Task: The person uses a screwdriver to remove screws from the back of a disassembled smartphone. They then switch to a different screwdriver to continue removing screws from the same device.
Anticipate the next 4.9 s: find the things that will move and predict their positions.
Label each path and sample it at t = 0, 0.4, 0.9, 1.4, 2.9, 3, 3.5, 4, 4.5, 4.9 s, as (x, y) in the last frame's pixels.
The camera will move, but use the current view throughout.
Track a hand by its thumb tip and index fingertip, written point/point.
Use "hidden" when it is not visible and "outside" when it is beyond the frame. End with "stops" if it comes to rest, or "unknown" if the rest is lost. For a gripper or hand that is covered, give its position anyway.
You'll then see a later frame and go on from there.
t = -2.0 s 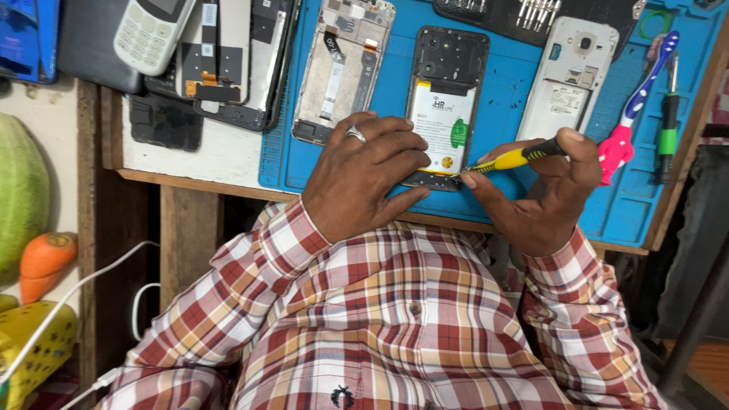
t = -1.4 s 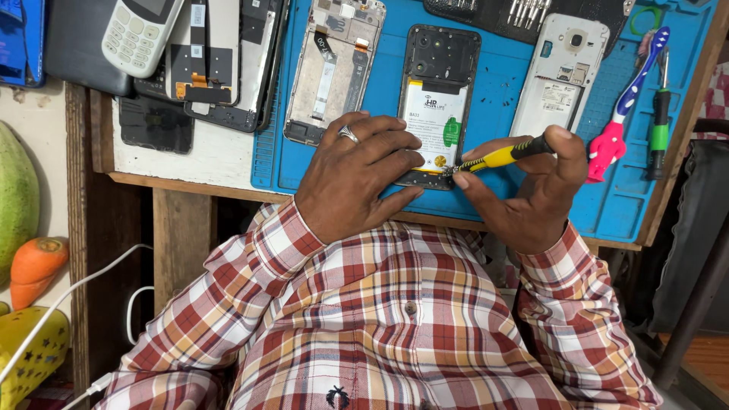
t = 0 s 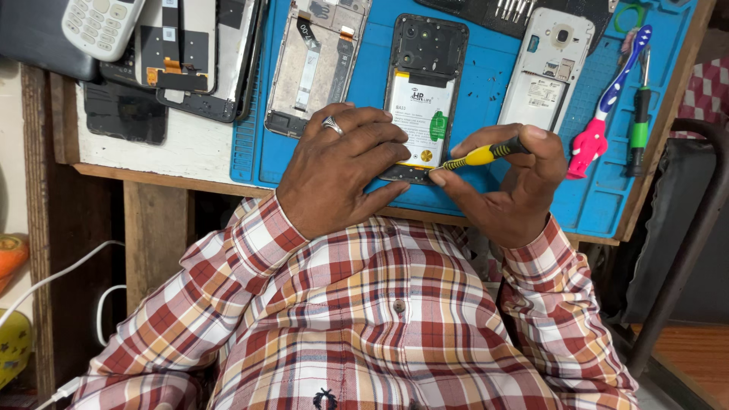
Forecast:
yellow and black screwdriver: (481, 156) (480, 155) (482, 154) (488, 148) (526, 129) (526, 133) (508, 150) (461, 176) (454, 173) (453, 170)
left hand: (405, 189)/(401, 157) (408, 189)/(405, 155) (407, 187)/(404, 155) (409, 187)/(404, 155) (439, 197)/(434, 185) (438, 198)/(433, 184) (415, 162)/(416, 149) (391, 141)/(400, 127) (387, 141)/(394, 125) (386, 142)/(391, 125)
right hand: (438, 171)/(521, 126) (449, 169)/(519, 120) (452, 168)/(523, 123) (450, 167)/(534, 116) (496, 153)/(576, 85) (493, 155)/(576, 93) (502, 161)/(537, 142) (456, 191)/(477, 193) (449, 189)/(468, 169) (446, 183)/(467, 164)

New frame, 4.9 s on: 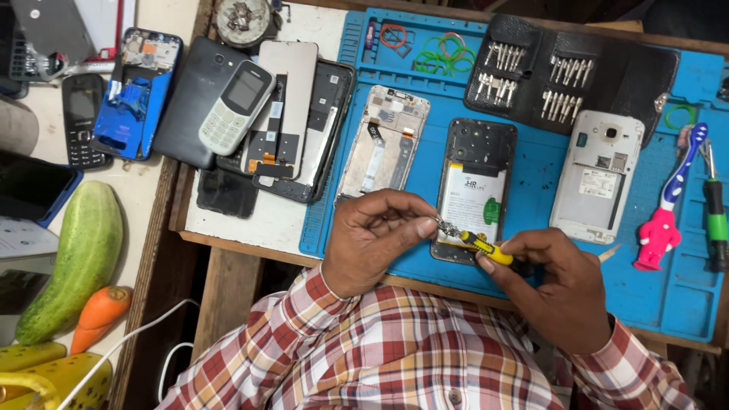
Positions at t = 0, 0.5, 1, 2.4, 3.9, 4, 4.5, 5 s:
yellow and black screwdriver: (496, 254) (499, 253) (506, 253) (564, 243) (541, 248) (541, 248) (526, 251) (538, 239)
left hand: (427, 226)/(432, 212) (427, 227)/(430, 207) (427, 231)/(432, 212) (452, 271)/(457, 245) stops
right hand: (490, 267)/(510, 249) (495, 268)/(511, 253) (504, 261)/(519, 251) (562, 249)/(590, 231) (538, 255)/(609, 243) (538, 255)/(610, 240) (522, 264)/(581, 245) (525, 251)/(592, 225)

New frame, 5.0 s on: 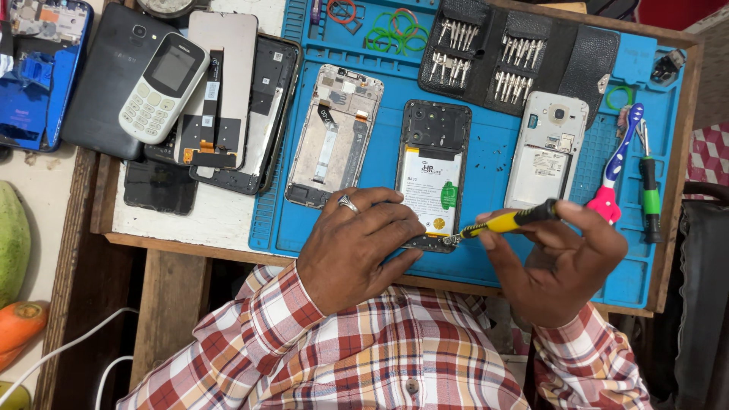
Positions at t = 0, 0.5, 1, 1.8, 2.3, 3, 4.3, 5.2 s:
yellow and black screwdriver: (502, 223) (493, 245) (490, 241) (489, 240) (487, 240) (490, 233) (492, 233) (495, 228)
right hand: (489, 235)/(555, 207) (486, 252)/(549, 228) (471, 248)/(537, 221) (472, 253)/(531, 229) (472, 253)/(529, 225) (466, 244)/(535, 220) (468, 246)/(528, 211) (467, 245)/(534, 203)

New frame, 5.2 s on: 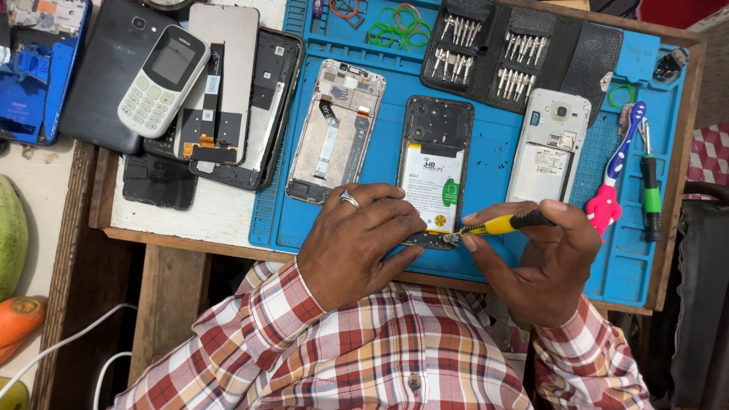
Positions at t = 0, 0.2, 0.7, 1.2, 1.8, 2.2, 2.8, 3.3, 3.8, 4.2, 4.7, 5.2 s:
right hand: (469, 242)/(539, 201) (466, 245)/(540, 208) (471, 243)/(529, 205) (468, 245)/(527, 206) (470, 242)/(538, 202) (469, 244)/(521, 212) (468, 246)/(526, 214) (471, 242)/(538, 199) (469, 242)/(533, 202) (474, 240)/(555, 189) (473, 241)/(550, 188) (471, 243)/(540, 202)

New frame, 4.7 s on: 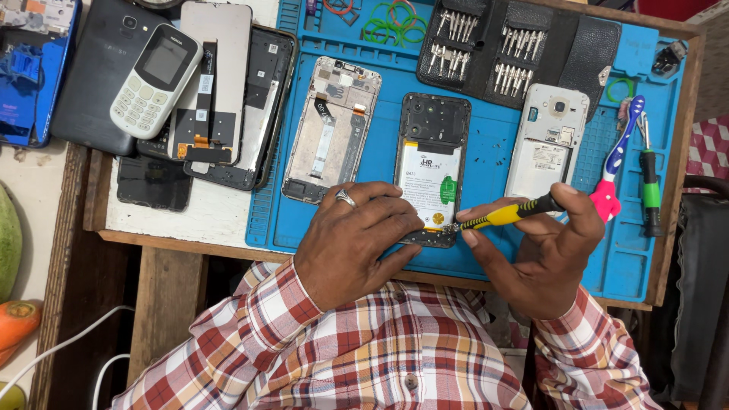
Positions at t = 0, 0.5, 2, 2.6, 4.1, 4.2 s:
yellow and black screwdriver: (502, 215) (497, 221) (493, 227) (496, 222) (489, 230) (488, 231)
right hand: (470, 238)/(548, 184) (469, 240)/(538, 199) (471, 238)/(531, 199) (464, 237)/(537, 195) (462, 242)/(522, 205) (464, 243)/(520, 207)

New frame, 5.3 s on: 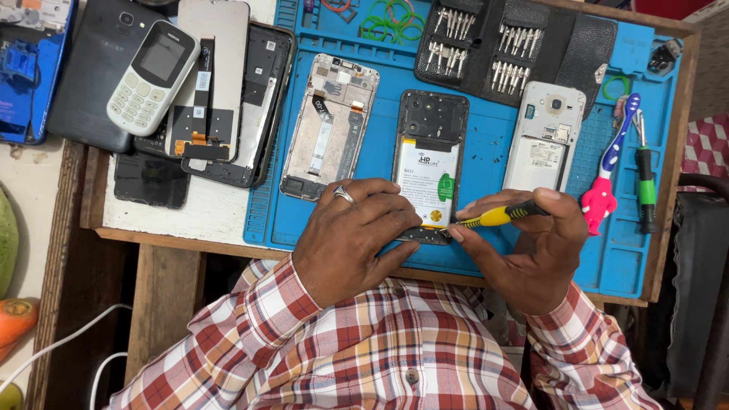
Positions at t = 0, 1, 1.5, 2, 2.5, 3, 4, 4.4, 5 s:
yellow and black screwdriver: (494, 216) (456, 278) (462, 269) (471, 270) (472, 279) (483, 265) (486, 240) (484, 243) (477, 248)
left hand: (415, 247)/(415, 221) (401, 293)/(392, 272) (401, 287)/(393, 261) (410, 291)/(407, 262) (413, 296)/(410, 266) (411, 303)/(409, 272) (412, 265)/(412, 236) stops
right hand: (459, 230)/(533, 185) (431, 282)/(479, 251) (429, 272)/(488, 253) (445, 267)/(510, 253) (446, 270)/(507, 260) (453, 269)/(522, 260) (462, 251)/(533, 226) (459, 255)/(529, 229) (458, 256)/(522, 232)

